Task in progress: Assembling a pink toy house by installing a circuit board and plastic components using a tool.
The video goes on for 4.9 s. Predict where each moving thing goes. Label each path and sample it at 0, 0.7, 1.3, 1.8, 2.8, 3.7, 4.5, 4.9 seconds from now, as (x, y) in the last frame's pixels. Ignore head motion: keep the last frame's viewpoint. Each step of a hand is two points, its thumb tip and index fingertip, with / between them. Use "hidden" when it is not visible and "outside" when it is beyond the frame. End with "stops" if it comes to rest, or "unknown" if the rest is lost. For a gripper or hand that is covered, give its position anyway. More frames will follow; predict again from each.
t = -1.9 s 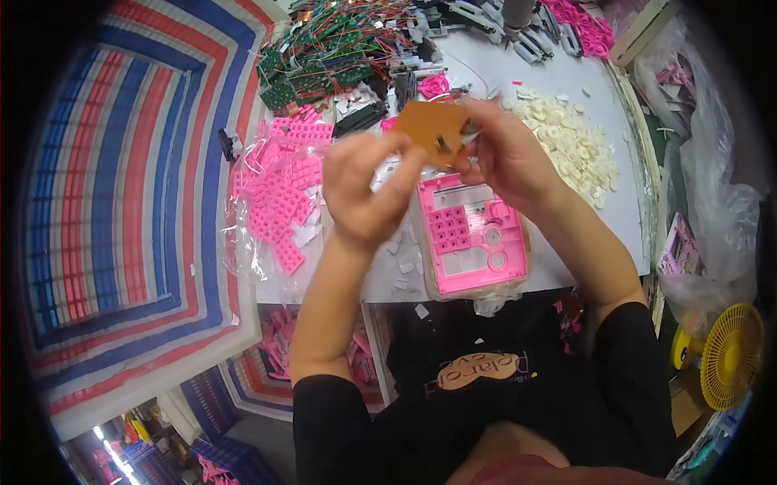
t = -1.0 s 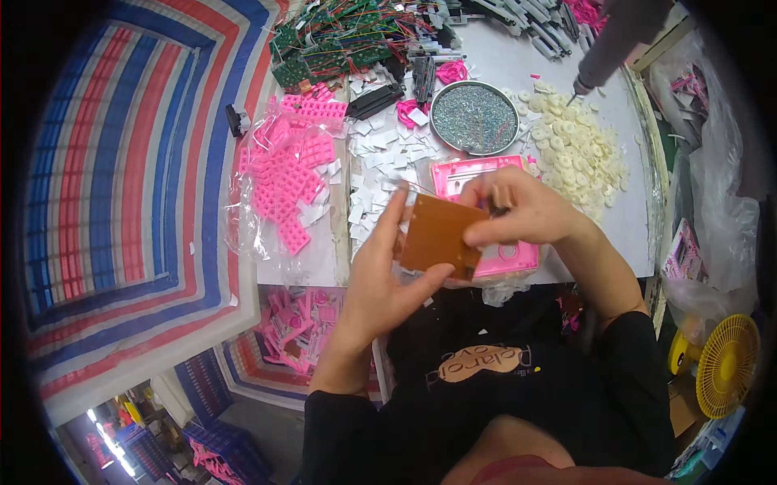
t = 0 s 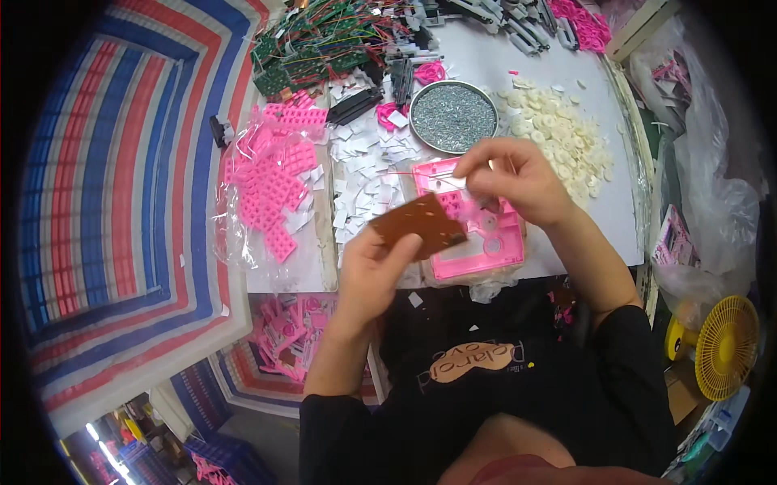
brown circuit board with wires: (419, 227) (399, 218) (426, 222) (435, 291) (460, 208) (455, 209) (449, 209) (449, 207)
left hand: (411, 239)/(417, 212) (395, 230)/(394, 202) (410, 232)/(426, 208) (440, 288)/(461, 277) (450, 310)/(444, 265) (452, 269)/(453, 234) (416, 245)/(432, 223) (410, 249)/(433, 236)
right hand: (472, 187)/(463, 182) (495, 210)/(491, 201) (472, 203)/(455, 182) (604, 290)/(610, 277) (459, 188)/(453, 182) (473, 170)/(462, 139) (471, 265)/(454, 223) (466, 269)/(445, 234)

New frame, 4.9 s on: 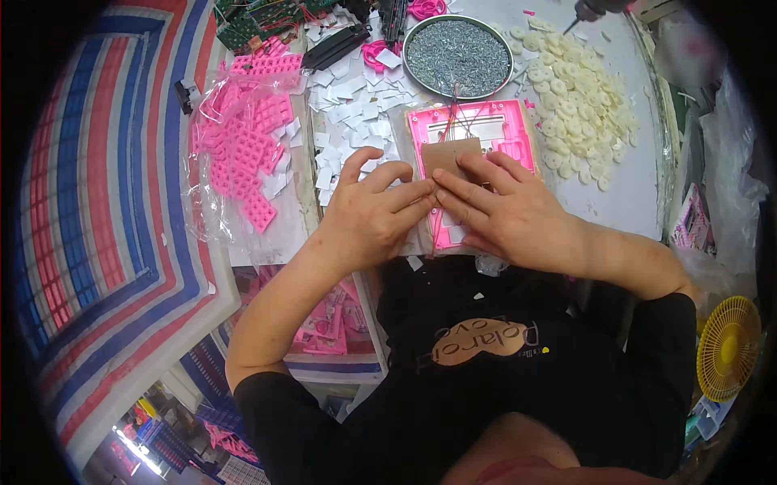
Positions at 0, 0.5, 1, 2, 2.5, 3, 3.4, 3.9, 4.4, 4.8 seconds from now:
dark gray electric screwdriver: (601, 6) hidden hidden (625, 58) (621, 130) (621, 127) (593, 126) (624, 122) (610, 123) (613, 121)
left hand: (404, 213)/(431, 198) (415, 50)/(420, 42) (437, 14)/(422, 13) (470, 191)/(462, 190) (476, 194)/(465, 190) stops
right hand: (471, 237)/(446, 196) (472, 228)/(444, 195) (472, 226)/(443, 194) (535, 94)/(501, 30) (502, 171)/(506, 129) (492, 174)/(500, 134) (469, 178)/(481, 140) (495, 168)/(502, 127) stops

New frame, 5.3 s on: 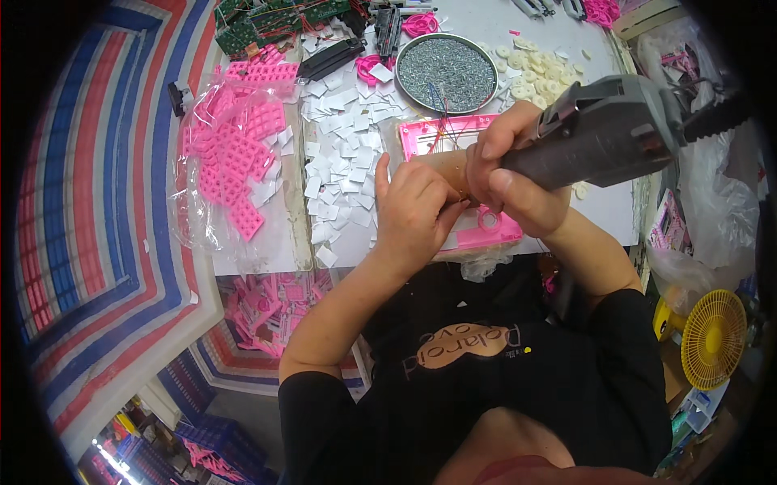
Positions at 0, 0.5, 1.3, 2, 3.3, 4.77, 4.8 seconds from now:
brown circuit board with wires: (444, 169) (442, 167) (440, 171) (440, 174) (435, 189) (441, 175) (441, 175)
dark gray electric screwdriver: (592, 139) (580, 148) (562, 123) (632, 164) (594, 125) hidden hidden
left hand: (463, 205)/(450, 202) (464, 203)/(452, 201) (454, 213)/(449, 208) (454, 208)/(450, 208) (430, 209)/(417, 196) (428, 205)/(424, 201) (427, 204)/(423, 200)
right hand: (491, 178)/(495, 142) (468, 191)/(477, 154) (455, 152)/(468, 129) (513, 211)/(510, 168) (452, 179)/(456, 147) (456, 208)/(451, 193) (455, 204)/(451, 190)

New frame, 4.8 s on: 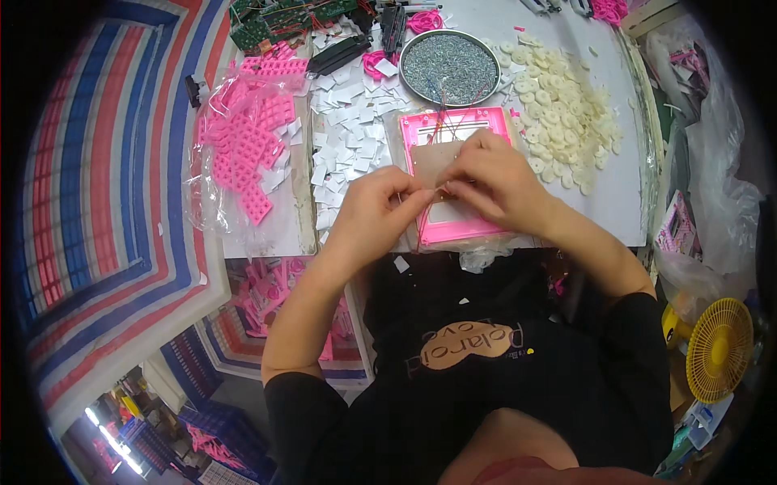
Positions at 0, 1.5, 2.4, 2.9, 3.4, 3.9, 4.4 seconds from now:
left hand: (427, 195)/(423, 191) (432, 207)/(430, 199) (435, 203)/(433, 197) (439, 200)/(438, 199) (433, 200)/(436, 192) (429, 205)/(434, 197) (412, 254)/(403, 249)
right hand: (454, 195)/(449, 181) (459, 191)/(454, 183) (462, 191)/(459, 181) (458, 206)/(459, 193) (455, 223)/(453, 215) (457, 229)/(452, 218) (460, 230)/(446, 211)

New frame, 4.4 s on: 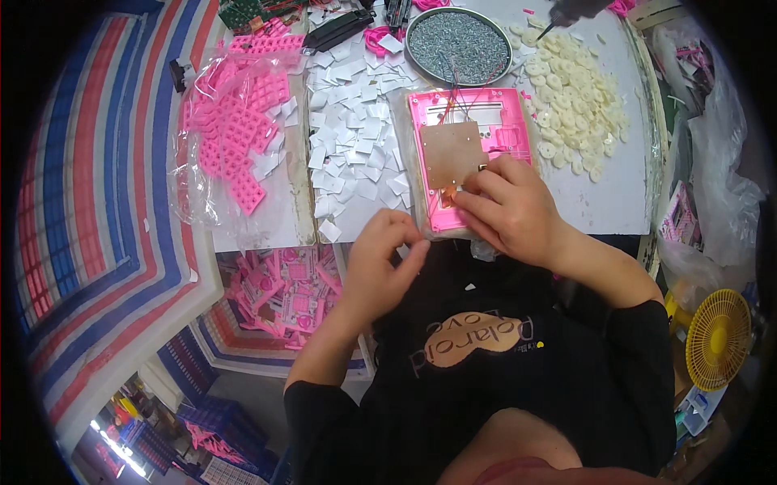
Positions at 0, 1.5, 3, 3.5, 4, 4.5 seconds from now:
left hand: (420, 241)/(411, 236) (471, 228)/(479, 219) (478, 243)/(509, 222) (461, 196)/(479, 177) (457, 101)/(454, 88) (439, 92)/(432, 81)
right hand: (471, 216)/(457, 195) (520, 223)/(525, 214) (537, 244)/(529, 223) (467, 112)/(486, 110) (468, 110)/(488, 111) (475, 107)/(487, 105)

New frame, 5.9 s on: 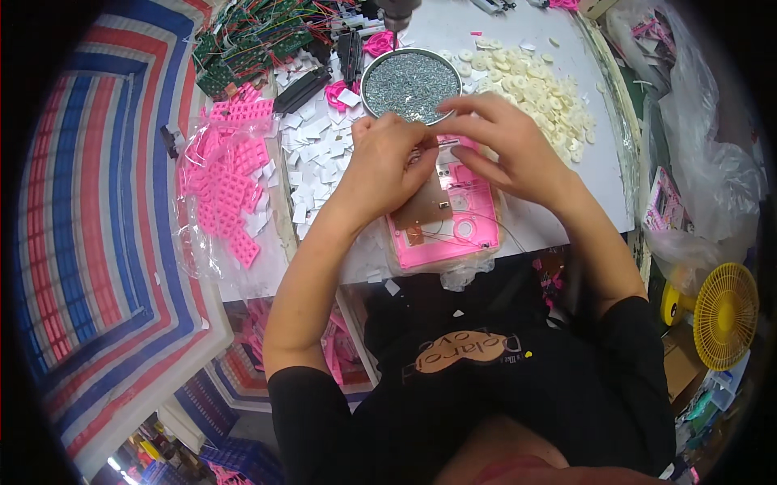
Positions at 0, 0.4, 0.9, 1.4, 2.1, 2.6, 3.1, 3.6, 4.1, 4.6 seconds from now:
left hand: (431, 160)/(430, 145) (417, 157)/(415, 141) (418, 161)/(417, 138) (416, 146)/(415, 145) (439, 170)/(435, 163) (436, 161)/(430, 154) (432, 154)/(425, 150) (434, 149)/(431, 144) (375, 130)/(380, 117) (381, 136)/(373, 135)
right hand: (462, 144)/(442, 124) (450, 137)/(443, 127) (460, 164)/(452, 154) (457, 196)/(455, 188) (456, 197)/(461, 192) (469, 182)/(465, 174) (449, 169)/(452, 160) (461, 191)/(453, 183) (460, 188)/(445, 166) (456, 174)/(446, 160)

